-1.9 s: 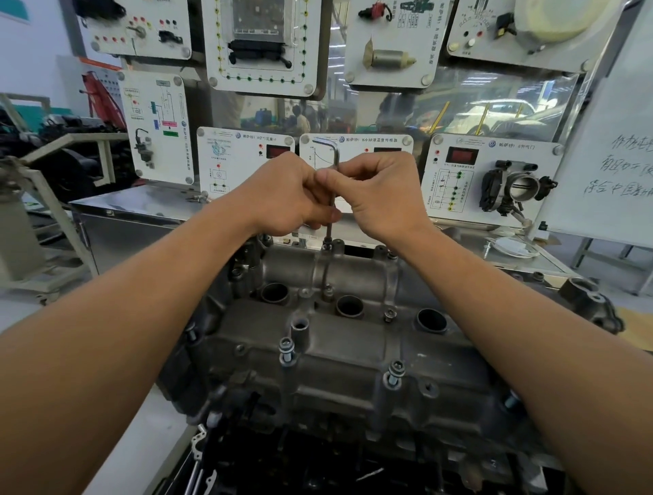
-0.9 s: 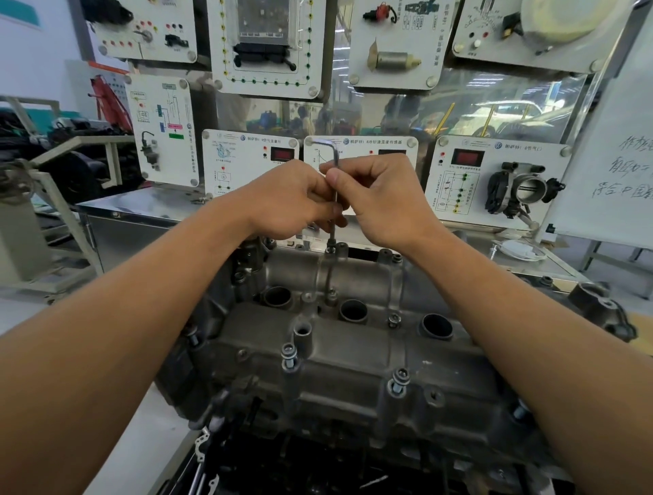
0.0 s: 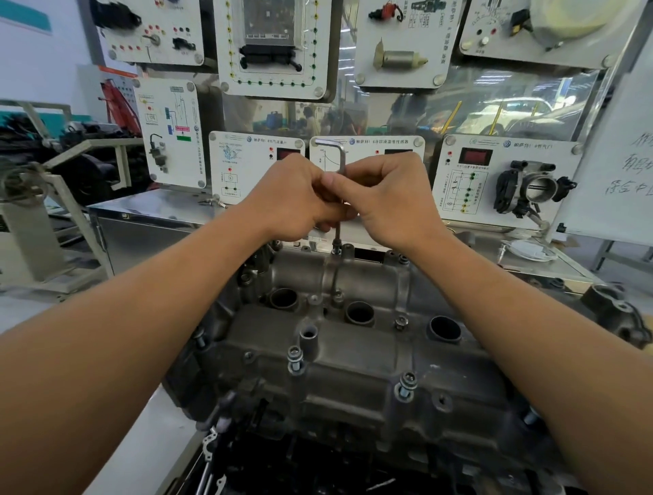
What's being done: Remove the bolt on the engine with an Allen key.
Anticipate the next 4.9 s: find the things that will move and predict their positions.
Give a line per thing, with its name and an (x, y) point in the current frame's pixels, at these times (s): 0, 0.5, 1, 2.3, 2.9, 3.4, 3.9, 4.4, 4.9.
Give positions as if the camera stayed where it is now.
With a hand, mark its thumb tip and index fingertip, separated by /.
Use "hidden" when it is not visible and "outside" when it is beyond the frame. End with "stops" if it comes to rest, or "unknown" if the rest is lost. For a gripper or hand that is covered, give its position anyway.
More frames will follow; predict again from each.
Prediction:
silver L-shaped Allen key: (340, 190) (339, 190) (341, 192) (347, 187) (389, 163) (432, 200) (420, 207) (420, 201) (416, 203)
left hand: (350, 214)/(343, 211) (347, 209)/(345, 216) (345, 208)/(350, 212) (349, 225)/(352, 231) (350, 230)/(331, 234) (404, 224)/(406, 220) (412, 242)/(405, 254) (421, 239)/(408, 250) (417, 220)/(422, 226)
right hand: (328, 175)/(330, 186) (332, 172)/(330, 194) (341, 169)/(340, 197) (340, 179)/(336, 200) (388, 137)/(370, 168) (426, 183)/(422, 209) (417, 187)/(415, 212) (422, 149)/(411, 182) (401, 167)/(412, 193)

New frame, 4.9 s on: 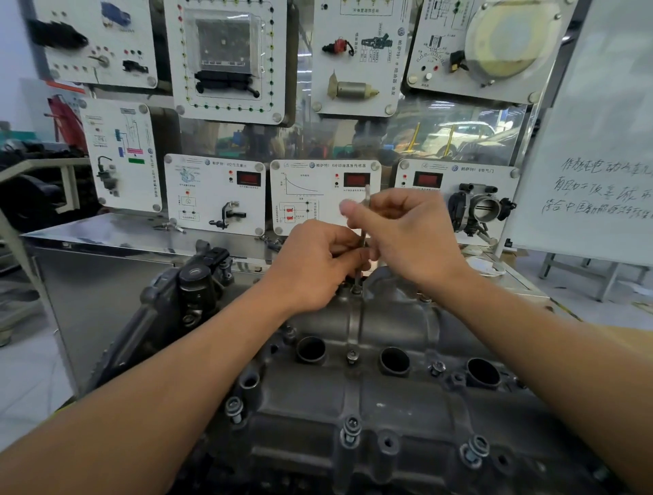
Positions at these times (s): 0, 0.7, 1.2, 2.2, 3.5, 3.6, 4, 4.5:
left hand: (366, 251)/(372, 257) (361, 257)/(363, 269) (371, 256)/(369, 256) (365, 252)/(369, 254) (377, 258)/(365, 252) (372, 251)/(376, 247) (375, 253)/(362, 255) (363, 254)/(377, 249)
right hand: (345, 201)/(358, 226) (363, 219)/(350, 236) (354, 224)/(356, 238) (353, 225)/(353, 238) (352, 226)/(358, 233) (355, 224)/(356, 232) (359, 216)/(356, 232) (362, 220)/(354, 226)

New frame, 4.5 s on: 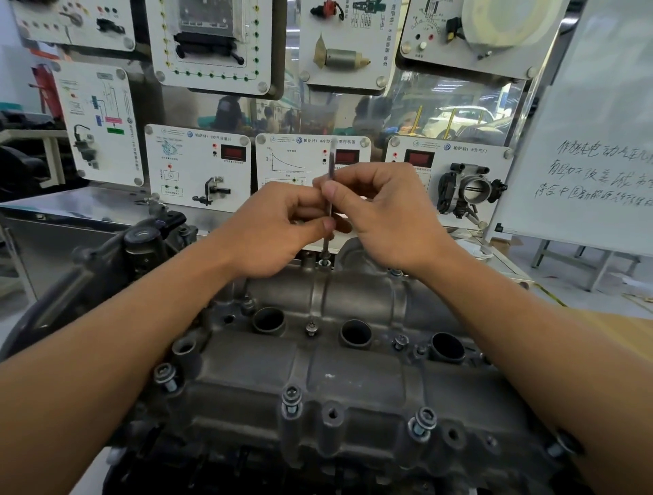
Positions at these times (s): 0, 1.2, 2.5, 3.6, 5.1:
silver L-shaped Allen key: (329, 202) (332, 202) (333, 200) (334, 197) (402, 209)
left hand: (331, 223)/(347, 218) (348, 223)/(331, 218) (337, 217)/(338, 215) (342, 237)/(335, 246) (375, 235)/(384, 203)
right hand: (329, 185)/(322, 192) (325, 181)/(323, 198) (331, 171)/(324, 188) (336, 177)/(319, 193) (396, 180)/(395, 216)

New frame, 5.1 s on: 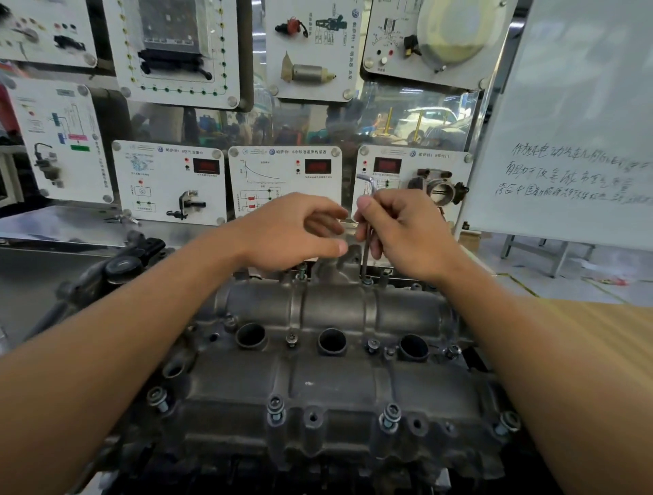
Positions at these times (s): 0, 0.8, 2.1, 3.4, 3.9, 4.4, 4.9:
left hand: (346, 249)/(352, 218) (373, 259)/(380, 260) (379, 245)/(386, 236) (380, 252)/(367, 246) (376, 244)/(380, 237) (375, 243)/(387, 242) (382, 245)/(389, 237)
right hand: (361, 199)/(363, 231) (371, 208)/(364, 223) (375, 217)/(372, 214) (365, 220)/(374, 222) (371, 214)/(372, 217) (377, 215)/(371, 219) (373, 211)/(367, 215)

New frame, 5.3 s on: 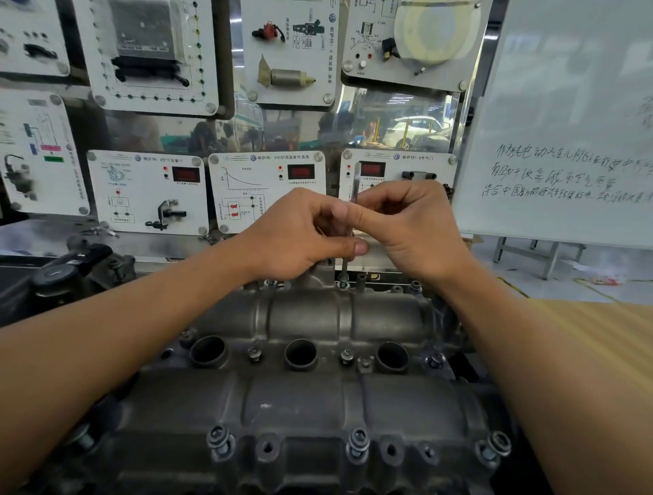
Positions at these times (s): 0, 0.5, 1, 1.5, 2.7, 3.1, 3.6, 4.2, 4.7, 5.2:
left hand: (366, 249)/(366, 239) (352, 242)/(357, 249) (353, 237)/(358, 236) (362, 241)/(358, 229) (351, 239)/(354, 242) (356, 238)/(353, 235) (369, 243)/(357, 237) (360, 241)/(358, 229) (349, 243)/(356, 238) (352, 234)/(362, 234)
right hand: (338, 208)/(346, 214) (347, 201)/(334, 208) (344, 198)/(345, 210) (338, 203)/(343, 207) (351, 195)/(338, 208) (343, 197)/(340, 206) (339, 200)/(345, 205) (339, 202)/(338, 209) (347, 199)/(342, 218) (349, 196)/(351, 223)

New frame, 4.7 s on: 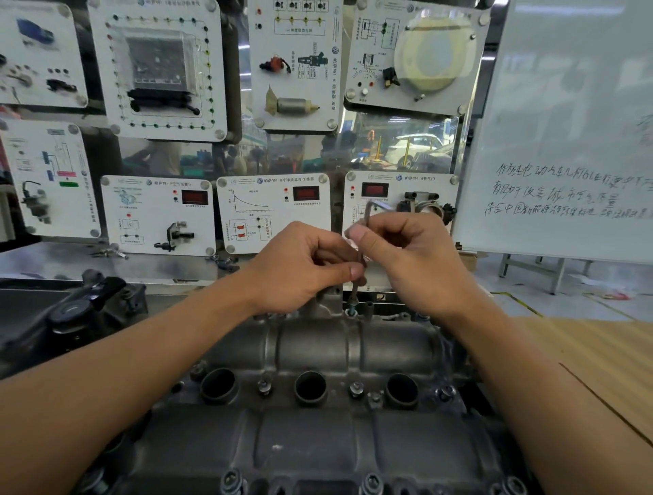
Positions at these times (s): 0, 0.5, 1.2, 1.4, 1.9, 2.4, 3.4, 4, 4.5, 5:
silver L-shaped Allen key: (361, 251) (359, 251) (440, 254) (439, 257) (440, 257) (434, 257) (434, 257) (428, 256) (429, 252) (435, 253)
left hand: (356, 270)/(362, 265) (358, 262)/(369, 262) (438, 280)/(429, 285) (437, 283)/(429, 291) (437, 288)/(436, 286) (431, 277)/(440, 247) (429, 274)/(436, 274) (428, 274)/(437, 280) (434, 275)/(431, 268) (439, 275)/(440, 267)
right hand: (354, 229)/(349, 248) (355, 226)/(357, 252) (437, 232)/(448, 261) (437, 235)/(449, 265) (423, 248)/(423, 258) (428, 247)/(414, 244) (436, 243)/(420, 251) (425, 237)/(413, 244) (424, 237)/(426, 243) (427, 235)/(429, 240)

